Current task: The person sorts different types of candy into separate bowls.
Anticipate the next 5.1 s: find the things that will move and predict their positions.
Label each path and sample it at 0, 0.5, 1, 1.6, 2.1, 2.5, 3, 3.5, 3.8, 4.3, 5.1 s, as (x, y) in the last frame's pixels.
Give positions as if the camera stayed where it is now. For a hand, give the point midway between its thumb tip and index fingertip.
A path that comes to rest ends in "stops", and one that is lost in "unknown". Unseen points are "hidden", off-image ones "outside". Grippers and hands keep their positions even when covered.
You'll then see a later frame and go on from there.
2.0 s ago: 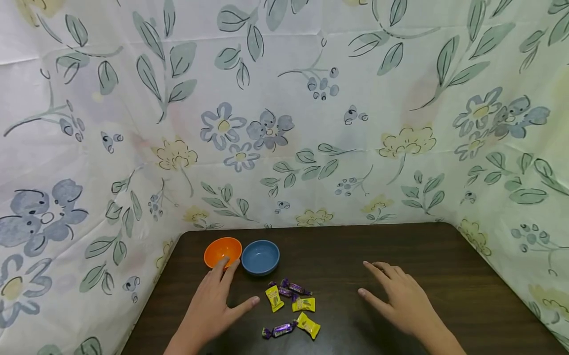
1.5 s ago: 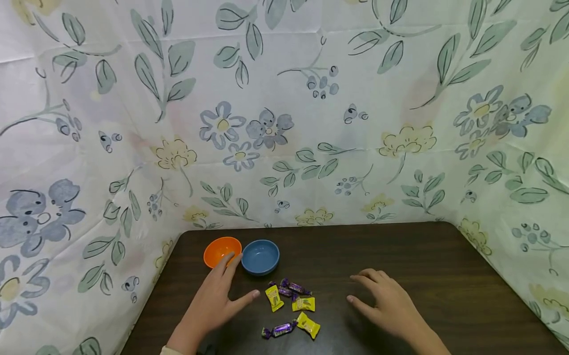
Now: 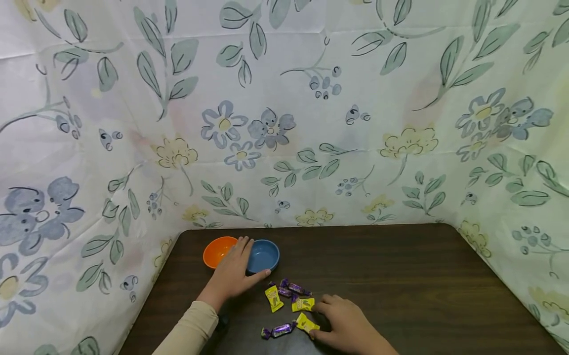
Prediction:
yellow wrapped candy: (307, 324) (305, 321) (309, 322) (310, 320) (310, 310) (316, 295) (310, 275) (293, 262) (284, 255) (276, 252) (261, 259)
right hand: (308, 328) (305, 327) (308, 330) (308, 329) (309, 319) (314, 301) (309, 280) (292, 267) (283, 260) (273, 253) (286, 284)

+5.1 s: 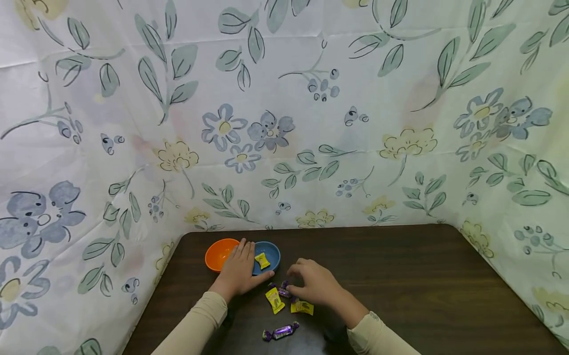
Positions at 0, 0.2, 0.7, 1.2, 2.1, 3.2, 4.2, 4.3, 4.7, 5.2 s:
yellow wrapped candy: (302, 308) (302, 308) (302, 308) (301, 308) (300, 307) (299, 292) (293, 260) (291, 259) (288, 257) (279, 252)
right hand: (286, 286) (289, 297) (296, 311) (296, 313) (296, 310) (297, 297) (290, 265) (289, 264) (285, 261) (277, 256)

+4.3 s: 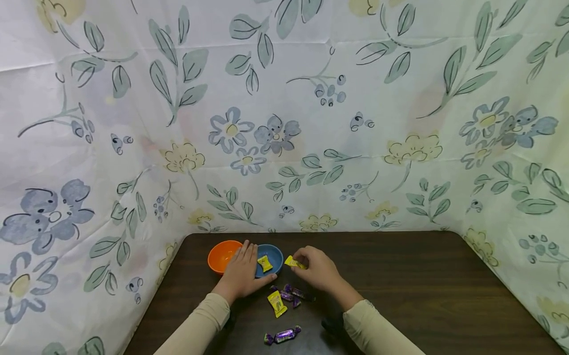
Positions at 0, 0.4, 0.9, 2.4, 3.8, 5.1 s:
yellow wrapped candy: (294, 262) (291, 260) (282, 255) (266, 271) stops
yellow wrapped candy: (277, 304) (277, 304) (277, 304) (275, 301) (279, 295) (289, 259)
right hand: (291, 267) (288, 264) (280, 259) (277, 308) (279, 301) (288, 263)

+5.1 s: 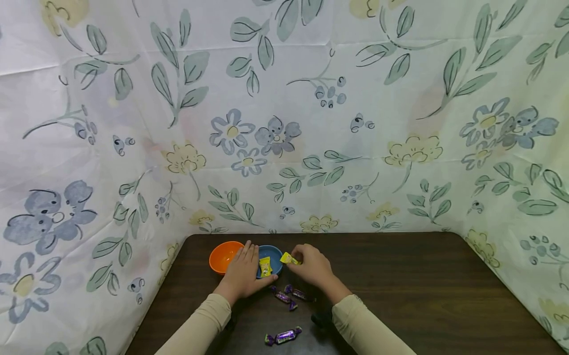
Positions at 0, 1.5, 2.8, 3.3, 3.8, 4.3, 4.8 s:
yellow wrapped candy: (290, 259) (270, 263) stops
purple wrapped candy: (297, 293) (297, 293) (295, 293) (294, 292) (293, 292) (292, 285) (282, 275)
left hand: (266, 262) (266, 262) (226, 255) (224, 257) unknown
right hand: (289, 264) (295, 291) (297, 301) (294, 299) (295, 299) (292, 290) (280, 280)

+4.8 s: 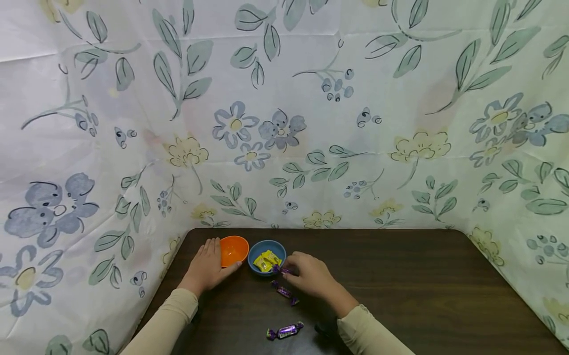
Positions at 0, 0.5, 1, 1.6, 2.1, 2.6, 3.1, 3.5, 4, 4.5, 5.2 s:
purple wrapped candy: (284, 270) (274, 257) (254, 249) (233, 258) stops
purple wrapped candy: (284, 292) (284, 292) (284, 292) (284, 292) (284, 292) (284, 292) (281, 288) (279, 289) (274, 289) (268, 279) (261, 263)
right hand: (282, 275) (270, 263) (252, 253) (246, 254) (262, 276) (280, 295) (286, 296) (286, 297) (276, 294) (268, 287) (257, 267)

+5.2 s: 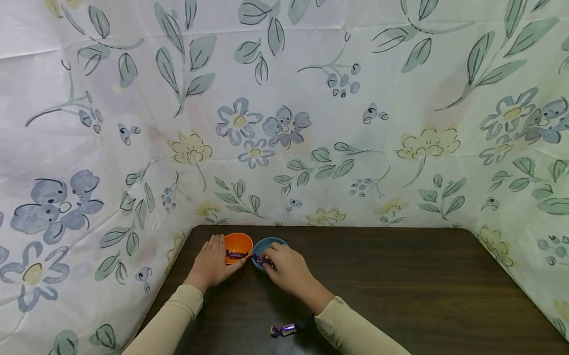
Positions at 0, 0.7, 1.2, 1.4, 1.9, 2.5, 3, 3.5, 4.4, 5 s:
purple wrapped candy: (264, 260) (255, 254) (243, 246) (234, 253) hidden hidden hidden hidden hidden hidden
right hand: (261, 264) (254, 258) (240, 246) (239, 250) (253, 261) (266, 310) (272, 320) (272, 319) (274, 313) (272, 320)

